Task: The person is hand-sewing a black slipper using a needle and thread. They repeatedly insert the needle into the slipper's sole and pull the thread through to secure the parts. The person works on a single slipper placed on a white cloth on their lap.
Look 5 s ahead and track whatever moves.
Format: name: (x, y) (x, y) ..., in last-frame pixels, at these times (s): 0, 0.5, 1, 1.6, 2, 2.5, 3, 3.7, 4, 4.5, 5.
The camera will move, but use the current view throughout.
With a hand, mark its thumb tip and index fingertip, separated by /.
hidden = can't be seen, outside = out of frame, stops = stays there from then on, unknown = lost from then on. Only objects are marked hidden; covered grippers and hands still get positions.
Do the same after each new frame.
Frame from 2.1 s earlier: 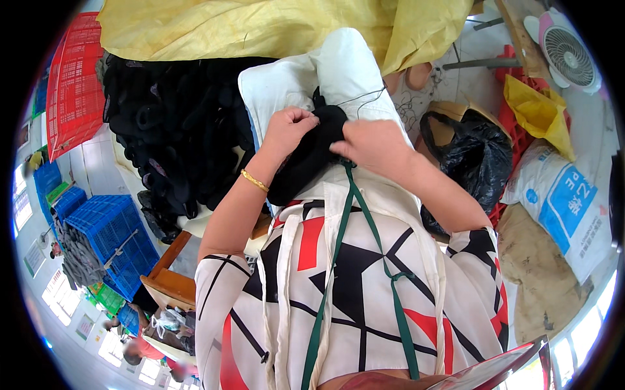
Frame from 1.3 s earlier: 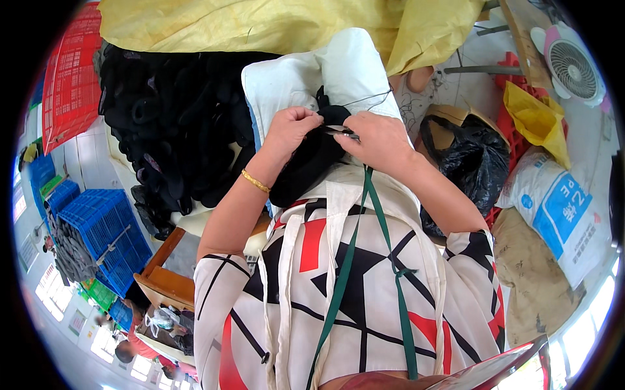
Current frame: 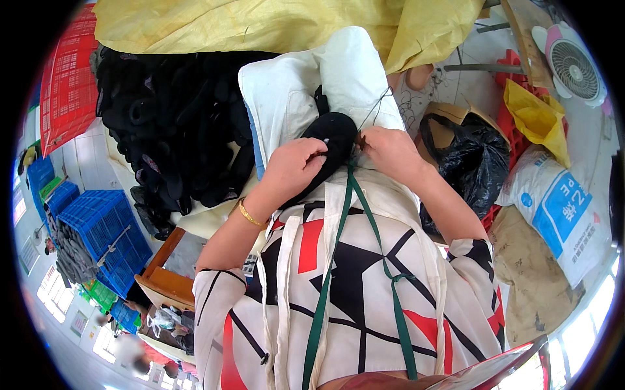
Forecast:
black slipper: (320, 151) (316, 140) (278, 137) (272, 139) hidden hidden hidden hidden hidden hidden hidden
needle with black thread: (367, 122) (401, 104) hidden hidden hidden hidden hidden hidden hidden hidden hidden
left hand: (325, 158)/(321, 151) (316, 157)/(309, 146) (297, 151)/(286, 160) (294, 156)/(281, 155) (267, 147)/(261, 134) (301, 122)/(294, 122) (273, 106)/(261, 109) outside outside outside outside
right hand: (365, 146)/(366, 141) (414, 97)/(408, 98) (331, 115)/(329, 109) (308, 139)/(322, 134) outside (400, 97)/(398, 103) (339, 72)/(343, 71) (328, 73)/(334, 77) (322, 76)/(328, 80) (309, 71)/(315, 74) (311, 69)/(316, 73)

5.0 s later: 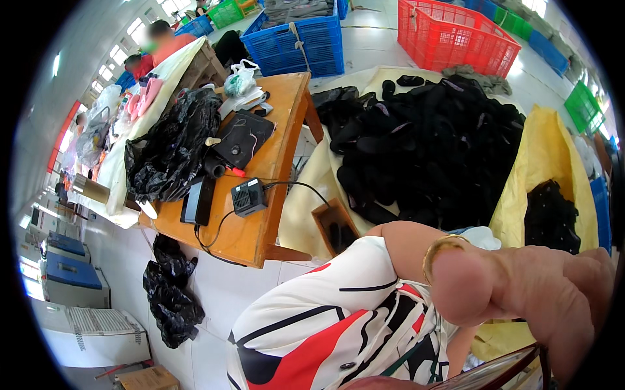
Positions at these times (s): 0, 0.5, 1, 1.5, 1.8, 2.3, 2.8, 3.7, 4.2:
needle with black thread: hidden hidden hidden hidden (486, 335) (473, 342) outside (478, 307) (475, 305)
small black bow with rhinestone: hidden hidden hidden hidden hidden hidden (474, 282) (471, 295) (466, 299)
left hand: (482, 258)/(543, 351) (505, 257)/(552, 345) (515, 251)/(559, 342) (500, 272)/(493, 294) (468, 295)/(461, 298) (461, 334)/(461, 336) (474, 278)/(474, 276) (470, 300)/(471, 295) (465, 305)/(469, 303)
right hand: (493, 283)/(489, 286) (493, 284)/(489, 285) (493, 286)/(489, 286) (488, 306)/(484, 307) (498, 344)/(493, 340) (487, 355)/(481, 352) outside (475, 304)/(476, 299) (474, 309)/(471, 307)

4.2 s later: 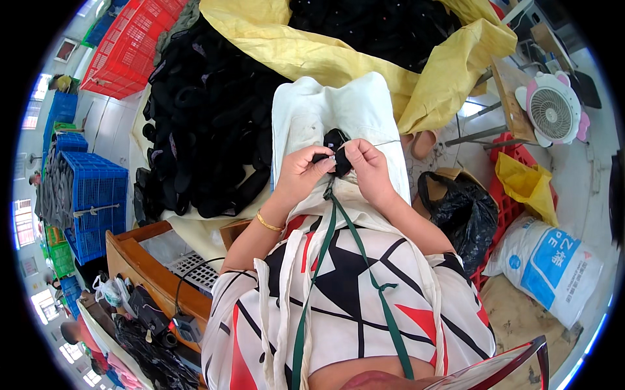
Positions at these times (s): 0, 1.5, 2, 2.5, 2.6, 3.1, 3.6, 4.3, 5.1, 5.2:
thread snips on green ribbon: (330, 185) (341, 162) (317, 162) (318, 165) (318, 165) (331, 196) stops
needle with black thread: (341, 147) (382, 154) (383, 155) (384, 154) (384, 154) (342, 144) (323, 173) (323, 182) (330, 189) (331, 189)
small black bow with rhinestone: (325, 158) (286, 146) (301, 151) (305, 155) (305, 155) (300, 159) (311, 177) (316, 184) (323, 192) (325, 193)
left hand: (332, 162)/(333, 155) (284, 154)/(279, 148) (295, 163)/(292, 155) (300, 166)/(299, 158) (301, 166)/(300, 160) (301, 164)/(295, 157) (311, 178)/(310, 170) (320, 190)/(319, 179) (327, 196)/(329, 186) (327, 197)/(329, 187)
right hand: (344, 150)/(342, 151) (338, 156)/(337, 161) (319, 164)/(321, 159) (320, 164)/(323, 158) (321, 163)/(324, 157) (344, 153)/(342, 147) (337, 177)/(333, 174) (335, 183)/(331, 182) (340, 190)/(338, 193) (339, 190)/(336, 191)

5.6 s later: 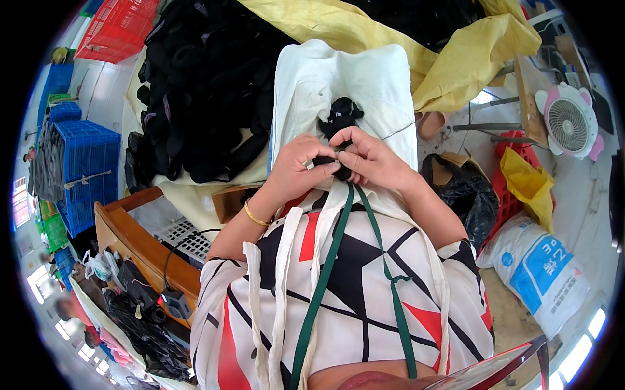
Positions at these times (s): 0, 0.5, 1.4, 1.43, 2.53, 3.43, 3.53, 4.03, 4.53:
black slipper: (244, 156) (244, 156) (244, 156) (244, 156) (219, 153) (298, 126) stops
needle with black thread: (338, 153) (337, 141) (336, 123) (334, 120) (332, 100) (316, 130) (312, 123) (327, 115) (318, 126)
small black bow with rhinestone: (332, 164) (321, 162) (325, 132) (322, 130) (320, 103) (308, 135) hidden hidden hidden
left hand: (333, 169)/(333, 159) (329, 166)/(330, 156) (325, 131)/(327, 130) (321, 131)/(323, 129) (221, 137)/(220, 134) (315, 136)/(311, 129) (307, 128)/(307, 124) (304, 121)/(305, 117) (308, 122)/(308, 120)
right hand: (340, 156)/(335, 147) (332, 176)/(328, 170) (344, 122)/(342, 121) (339, 120)/(338, 120) (336, 99)/(334, 104) (323, 132)/(320, 128) (317, 142)/(314, 134) (334, 123)/(330, 125) (328, 131)/(325, 132)

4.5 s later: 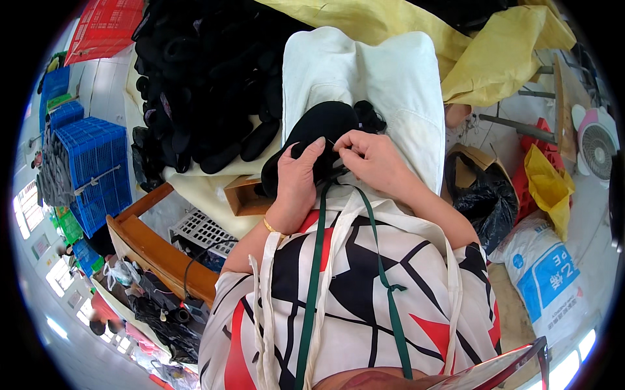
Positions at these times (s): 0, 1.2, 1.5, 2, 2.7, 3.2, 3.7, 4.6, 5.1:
black slipper: (311, 142) (311, 138) (310, 137) (312, 137) (310, 136) (300, 141) (358, 126) stops
needle with black thread: (332, 143) (369, 140) (332, 138) (333, 144) (332, 139) (334, 135) (424, 125) (496, 137) (389, 110)
left hand: (320, 141)/(320, 135) (318, 134)/(318, 125) (319, 136)/(319, 128) (322, 140)/(322, 133) (320, 134)/(322, 128) (342, 148)/(339, 147) (355, 145)/(353, 131) (352, 149)/(351, 145) (341, 143)/(346, 140)
right hand: (344, 151)/(341, 151) (379, 143)/(374, 141) (342, 149)/(337, 148) (340, 148)/(339, 151) (337, 144)/(339, 139) (341, 135)/(343, 131) (445, 111)/(436, 118) (499, 137)/(501, 134) (396, 110)/(398, 106)

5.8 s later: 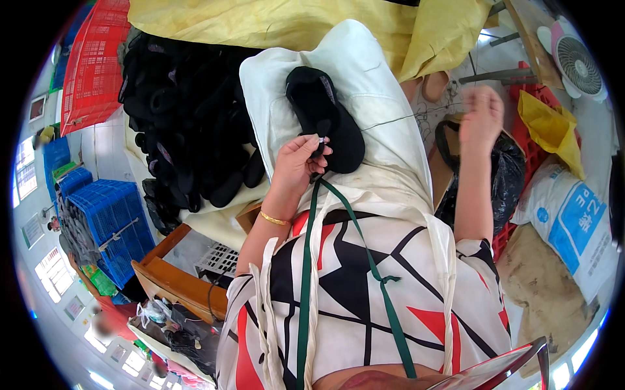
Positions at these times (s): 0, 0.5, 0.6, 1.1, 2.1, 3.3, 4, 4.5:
black slipper: (326, 119) (322, 119) (322, 119) (321, 117) (317, 114) (315, 114) (313, 114) (310, 118)
needle with black thread: (465, 97) (330, 143) (330, 144) (328, 142) (344, 141) (344, 148) (323, 141) hidden
small black bow with rhinestone: (321, 139) (321, 141) (320, 141) (322, 140) (338, 134) (339, 138) (323, 143) (308, 157)
right hand: (478, 90)/(477, 87) (343, 148)/(338, 143) (343, 147)/(338, 143) (342, 147)/(338, 144) (343, 143)/(344, 144) (340, 144)/(336, 133) (326, 126)/(329, 140) (321, 150)/(323, 148)

